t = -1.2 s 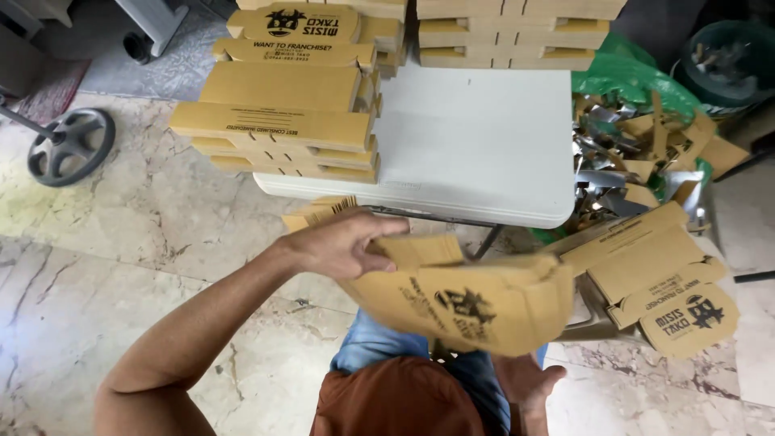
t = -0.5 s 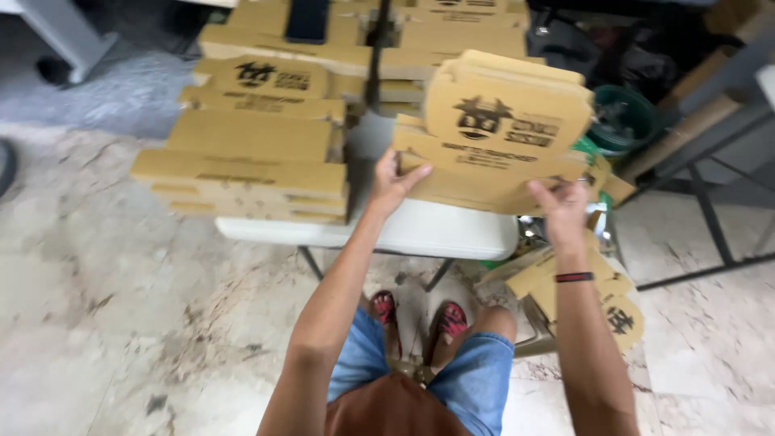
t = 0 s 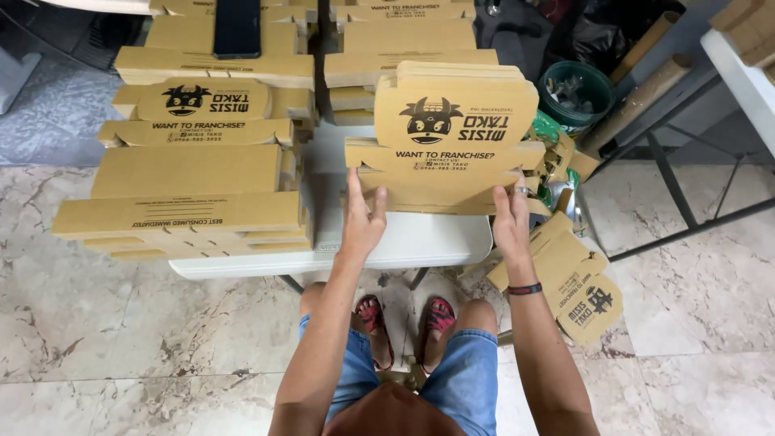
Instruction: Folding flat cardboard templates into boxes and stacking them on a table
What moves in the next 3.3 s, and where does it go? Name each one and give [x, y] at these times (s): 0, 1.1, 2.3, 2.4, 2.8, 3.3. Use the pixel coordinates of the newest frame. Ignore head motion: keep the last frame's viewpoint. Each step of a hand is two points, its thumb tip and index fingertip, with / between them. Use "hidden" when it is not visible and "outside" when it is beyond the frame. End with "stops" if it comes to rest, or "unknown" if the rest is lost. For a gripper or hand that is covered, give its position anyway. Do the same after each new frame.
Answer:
bundle of flat printed cardboard box templates: [444, 145] [177, 152] [183, 164] [182, 163] [183, 164] [182, 170]
left hand: [385, 190]/[355, 166] [96, 171]/[110, 158] [80, 246]/[80, 192] [77, 246]/[82, 195] [79, 247]/[84, 187] [72, 248]/[63, 194]
right hand: [497, 182]/[511, 166] [258, 150]/[267, 148] [265, 243]/[284, 194] [270, 241]/[285, 194] [292, 230]/[284, 209] [257, 243]/[274, 167]

